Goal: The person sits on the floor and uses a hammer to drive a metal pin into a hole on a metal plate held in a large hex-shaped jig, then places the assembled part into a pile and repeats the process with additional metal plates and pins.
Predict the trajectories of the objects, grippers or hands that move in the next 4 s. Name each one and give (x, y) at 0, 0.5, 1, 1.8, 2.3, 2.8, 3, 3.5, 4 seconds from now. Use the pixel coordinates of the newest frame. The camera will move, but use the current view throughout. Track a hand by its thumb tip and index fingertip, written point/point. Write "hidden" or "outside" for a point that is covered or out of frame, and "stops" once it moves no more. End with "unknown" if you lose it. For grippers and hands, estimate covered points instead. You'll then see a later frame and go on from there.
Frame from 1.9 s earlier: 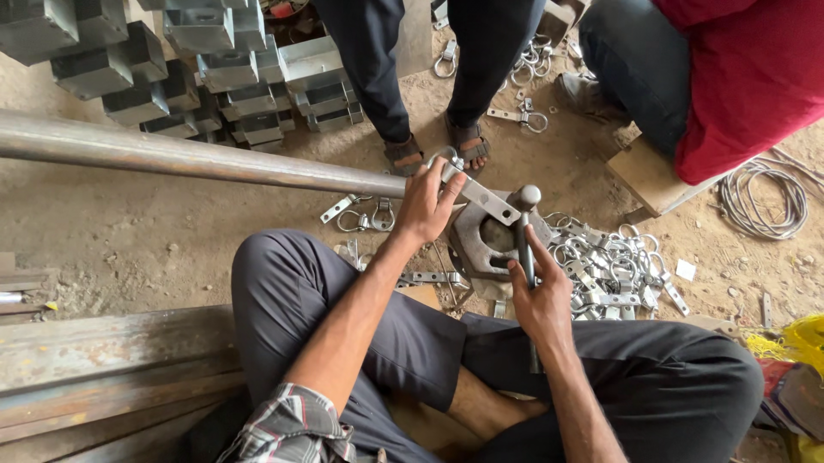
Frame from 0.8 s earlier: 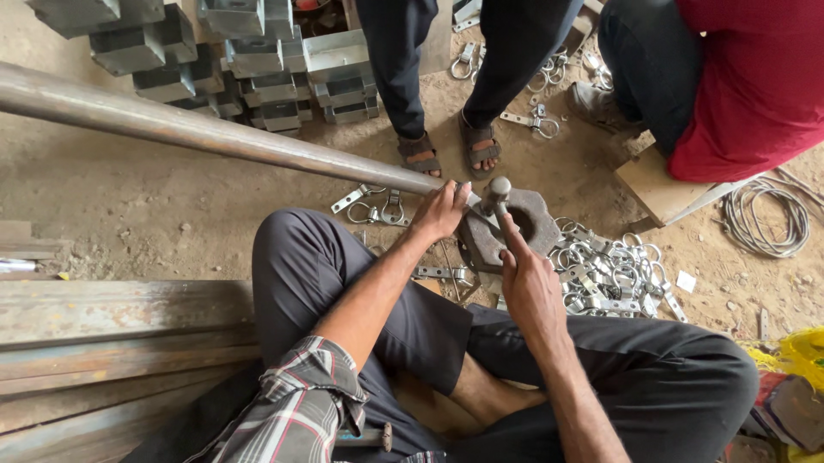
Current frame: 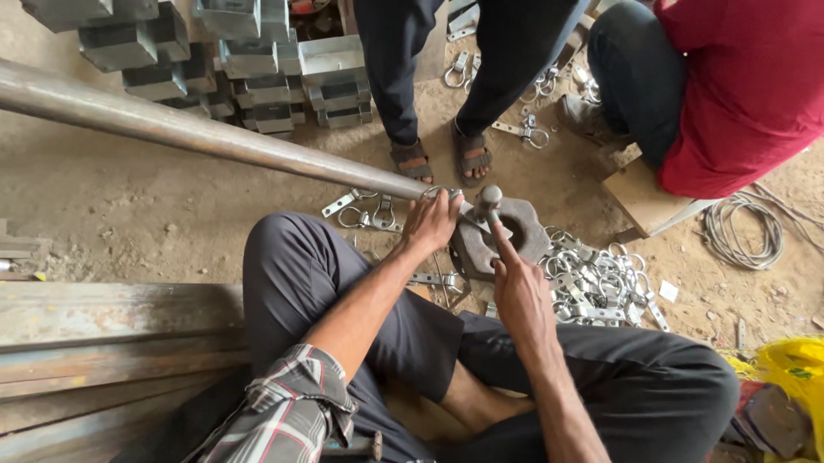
ball-peen hammer: (497, 229) (491, 229) (515, 216) (468, 246) (530, 231) (533, 233) (534, 232) stops
metal latch plate with pin and ring: (466, 208) (463, 207) (464, 209) (455, 202) (445, 194) (447, 186) (457, 192) (485, 176) (479, 169)
left hand: (457, 192)/(449, 205) (451, 194)/(448, 200) (450, 190)/(442, 197) (449, 184)/(443, 197) (424, 178)/(427, 203) (426, 175)/(435, 205) (445, 173)/(445, 190) (495, 210)/(482, 180) (482, 190)/(472, 169)
right hand: (499, 260)/(501, 213) (493, 263)/(491, 217) (509, 249)/(519, 209) (482, 279)/(478, 230) (524, 254)/(539, 222) (526, 255)/(540, 221) (528, 252)/(542, 217) (532, 252)/(547, 217) (535, 256)/(550, 223)

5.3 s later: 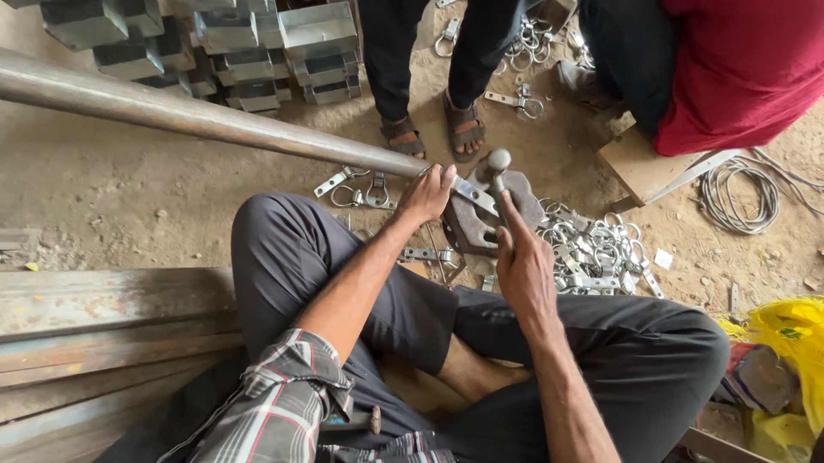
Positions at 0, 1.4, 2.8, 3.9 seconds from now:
ball-peen hammer: (500, 199) (491, 207) (505, 234) (511, 233)
metal latch plate with pin and ring: (461, 188) (460, 184) (459, 210) (462, 185)
left hand: (451, 165)/(443, 177) (445, 165)/(444, 180) (455, 190)/(440, 200) (442, 170)/(449, 200)
right hand: (501, 225)/(506, 183) (495, 236)/(494, 196) (488, 268)/(508, 223) (511, 247)/(524, 213)

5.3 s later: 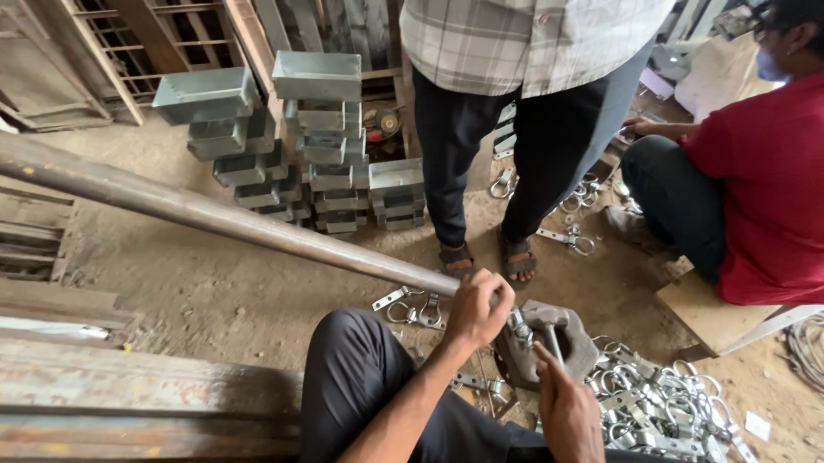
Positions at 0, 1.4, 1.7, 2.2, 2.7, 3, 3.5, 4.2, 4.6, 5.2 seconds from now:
ball-peen hammer: (555, 350) (544, 355) (538, 350) (539, 352) (537, 350) (536, 349) (538, 354) (537, 349) (535, 348) (552, 359)
metal latch plate with pin and ring: (512, 316) (480, 295) (487, 301) (489, 304) (489, 302) (486, 301) (488, 302) (488, 302) (489, 299) (505, 314)
left hand: (505, 286)/(500, 300) (460, 293)/(470, 322) (467, 293)/(472, 314) (469, 296)/(471, 311) (467, 296)/(475, 318) (466, 296)/(474, 322) (467, 297)/(474, 323) (468, 295)/(475, 323) (475, 290)/(466, 291) (488, 292)/(477, 296)
right hand: (540, 367)/(538, 347) (536, 366)/(574, 329) (523, 389)/(553, 346) (528, 390)/(555, 352) (528, 389)/(553, 352) (527, 389)/(553, 352) (529, 374)/(576, 334) (526, 384)/(553, 354) (528, 366)/(561, 329) (542, 382)/(560, 348)

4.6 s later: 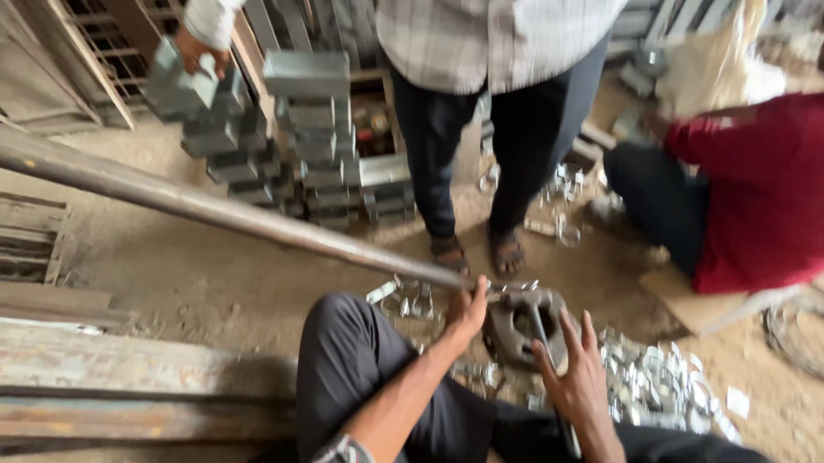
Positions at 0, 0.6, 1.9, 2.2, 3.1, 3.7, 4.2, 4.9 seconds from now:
ball-peen hammer: (539, 334) (556, 346) (537, 318) (538, 318) (547, 301) (541, 298) (545, 297) (532, 294)
metal latch plate with pin and ring: (496, 289) (511, 304) (505, 292) stops
left hand: (482, 280)/(473, 282) (494, 282)/(484, 287) (494, 270)/(490, 284) (494, 268)/(488, 283) (492, 268)/(489, 285) (490, 267)/(483, 279) stops
right hand: (532, 351)/(565, 316) (546, 368)/(564, 335) (529, 345)/(544, 306) (534, 342)/(547, 308) (537, 338)/(545, 298) (532, 338)/(536, 297) (537, 335)/(543, 294) (531, 335)/(533, 289)

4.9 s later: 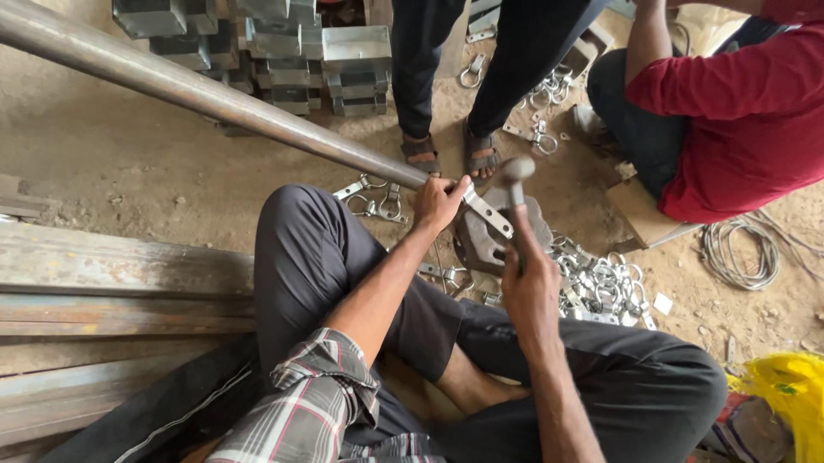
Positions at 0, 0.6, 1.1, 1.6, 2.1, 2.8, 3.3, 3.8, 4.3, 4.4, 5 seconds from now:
ball-peen hammer: (519, 210) (503, 227) (509, 241) (522, 252) (516, 266) (513, 261) (516, 267) (525, 257) (553, 226) (551, 222) (511, 226)
metal latch plate with pin and ring: (476, 205) (476, 206) (464, 209) (439, 198) (462, 218) (457, 210) (488, 214) (491, 209) (483, 208) stops
left hand: (468, 180)/(455, 197) (469, 183)/(456, 204) (466, 198)/(448, 193) (419, 186)/(428, 207) (453, 202)/(460, 233) (451, 204)/(462, 228) (482, 192)/(466, 200) (479, 186)/(465, 181) (479, 184)/(465, 189) stops
right hand: (511, 252)/(521, 205) (506, 261)/(509, 213) (503, 265)/(517, 228) (514, 280)/(528, 247) (502, 290)/(524, 257) (495, 290)/(526, 256) (503, 285)/(527, 254) (518, 273)/(530, 251) (545, 251)/(564, 219) (543, 248)/(564, 215) (505, 262)/(515, 215)

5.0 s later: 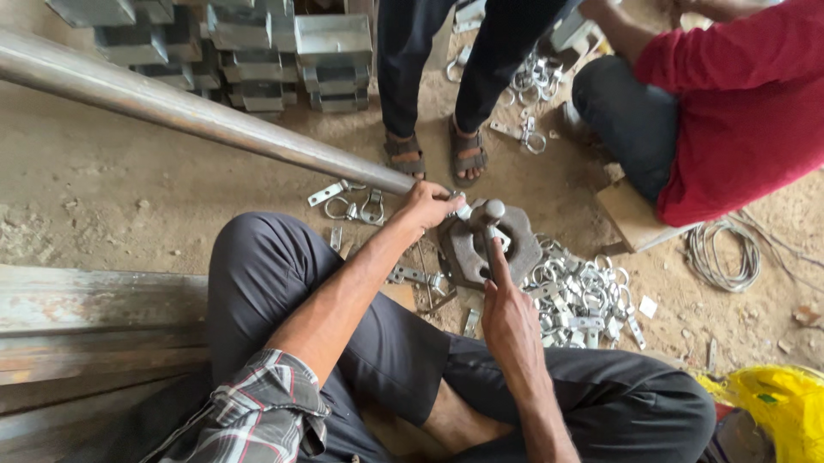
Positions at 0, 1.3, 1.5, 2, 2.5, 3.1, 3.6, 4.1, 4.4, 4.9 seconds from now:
ball-peen hammer: (494, 247) (505, 246) (490, 250) (490, 251) (491, 252) (483, 255) (490, 252) (509, 243) (508, 255) (512, 275)
metal latch plate with pin and ring: (469, 216) (469, 217) (472, 219) (465, 217) (465, 216) (465, 217) (464, 217) (464, 214) (468, 225) (449, 221)
left hand: (465, 201)/(452, 199) (466, 202)/(456, 204) (464, 204)/(457, 207) (462, 205)/(455, 208) (462, 202)/(455, 209) (463, 202)/(456, 212) (459, 203)/(448, 216) (459, 199)/(447, 210) (464, 207)/(460, 200) (456, 216)/(431, 206)
right hand: (489, 285)/(499, 236) (500, 278)/(510, 236) (491, 284)/(499, 241) (489, 283)/(497, 241) (488, 285)/(497, 243) (484, 287)/(491, 248) (489, 282)/(498, 244) (497, 281)/(511, 240) (504, 300)/(516, 258) (506, 299)/(525, 272)

